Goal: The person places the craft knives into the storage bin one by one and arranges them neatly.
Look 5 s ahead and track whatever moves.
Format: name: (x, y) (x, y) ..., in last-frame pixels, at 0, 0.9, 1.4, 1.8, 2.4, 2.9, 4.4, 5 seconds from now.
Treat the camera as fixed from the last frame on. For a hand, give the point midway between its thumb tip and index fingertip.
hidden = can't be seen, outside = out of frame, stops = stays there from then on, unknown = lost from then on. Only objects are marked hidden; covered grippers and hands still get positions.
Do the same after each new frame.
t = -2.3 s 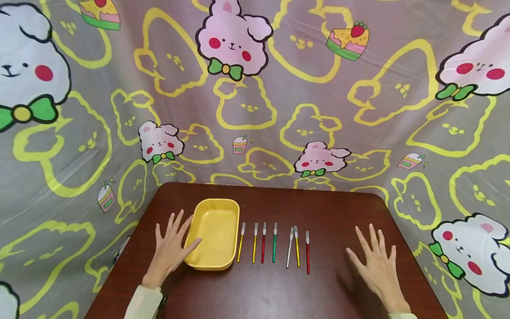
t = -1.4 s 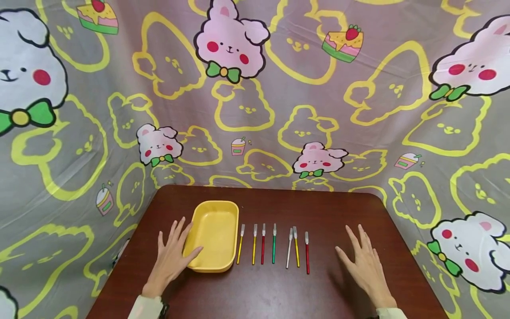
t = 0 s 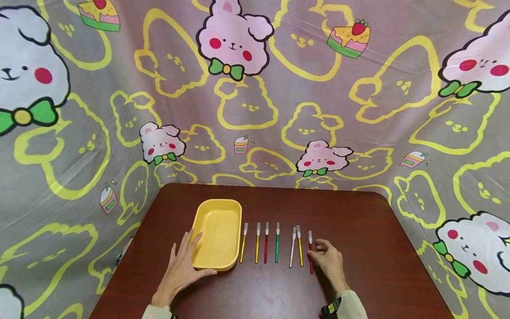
red craft knife: (311, 252) (312, 250) (310, 248) (297, 240) (265, 236) (240, 233) (201, 248) (201, 248)
right hand: (312, 249) (313, 252) (311, 249) (297, 241) (264, 236) (239, 233) (209, 248) (215, 238)

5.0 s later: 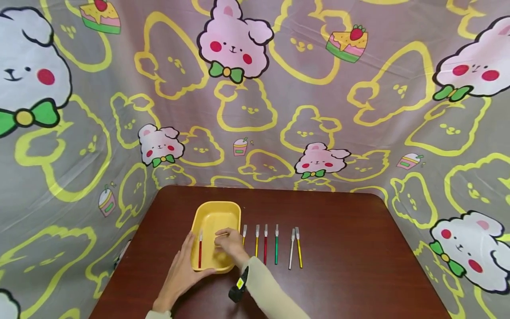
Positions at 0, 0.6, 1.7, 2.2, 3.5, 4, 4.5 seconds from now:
right hand: (215, 240) (232, 236) (280, 242) (293, 245) (299, 249) stops

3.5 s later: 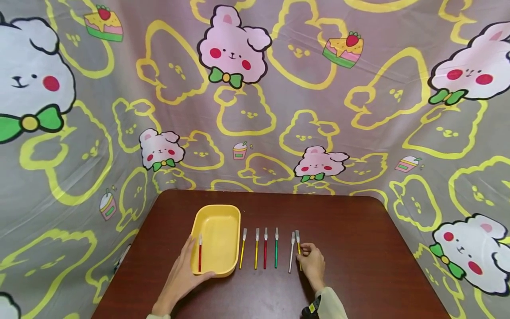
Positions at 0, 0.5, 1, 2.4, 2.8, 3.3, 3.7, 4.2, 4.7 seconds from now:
gold craft knife: (299, 251) (301, 249) (302, 249) (279, 235) (270, 233) (255, 233) (242, 233) (228, 234) (216, 240)
right hand: (299, 252) (302, 252) (301, 252) (280, 239) (270, 236) (254, 237) (241, 236) (228, 236) (216, 242)

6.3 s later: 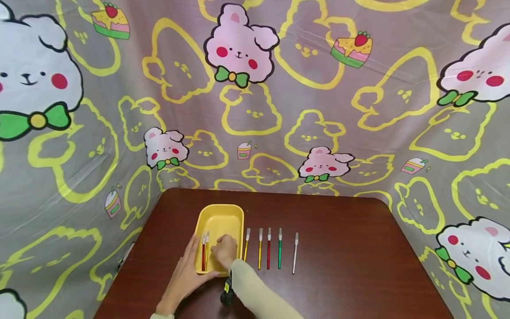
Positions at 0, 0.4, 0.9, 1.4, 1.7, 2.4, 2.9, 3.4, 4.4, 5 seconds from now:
right hand: (213, 247) (213, 241) (221, 240) (237, 240) (249, 239) (272, 244) (281, 249) (292, 251) stops

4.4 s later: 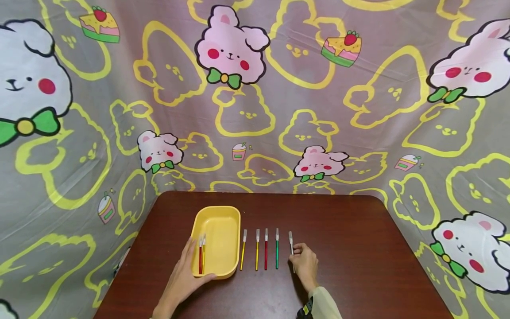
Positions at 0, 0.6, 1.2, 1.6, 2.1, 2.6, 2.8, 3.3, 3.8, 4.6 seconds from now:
silver craft knife: (292, 252) (293, 252) (287, 249) (276, 245) (256, 239) (242, 239) (237, 238) (227, 239) (220, 241) (212, 249)
right hand: (293, 254) (292, 253) (287, 251) (276, 248) (257, 242) (242, 242) (238, 242) (227, 241) (219, 243) (212, 252)

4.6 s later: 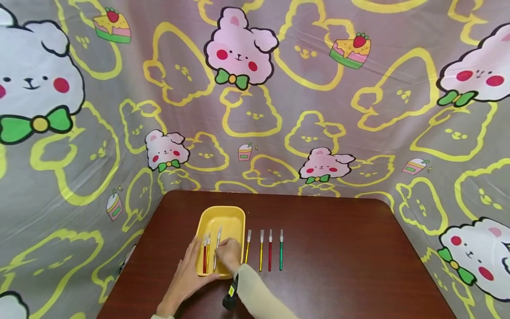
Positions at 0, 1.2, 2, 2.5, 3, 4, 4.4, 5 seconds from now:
right hand: (216, 251) (217, 252) (223, 240) (238, 238) (254, 240) (274, 245) (280, 245) (281, 249)

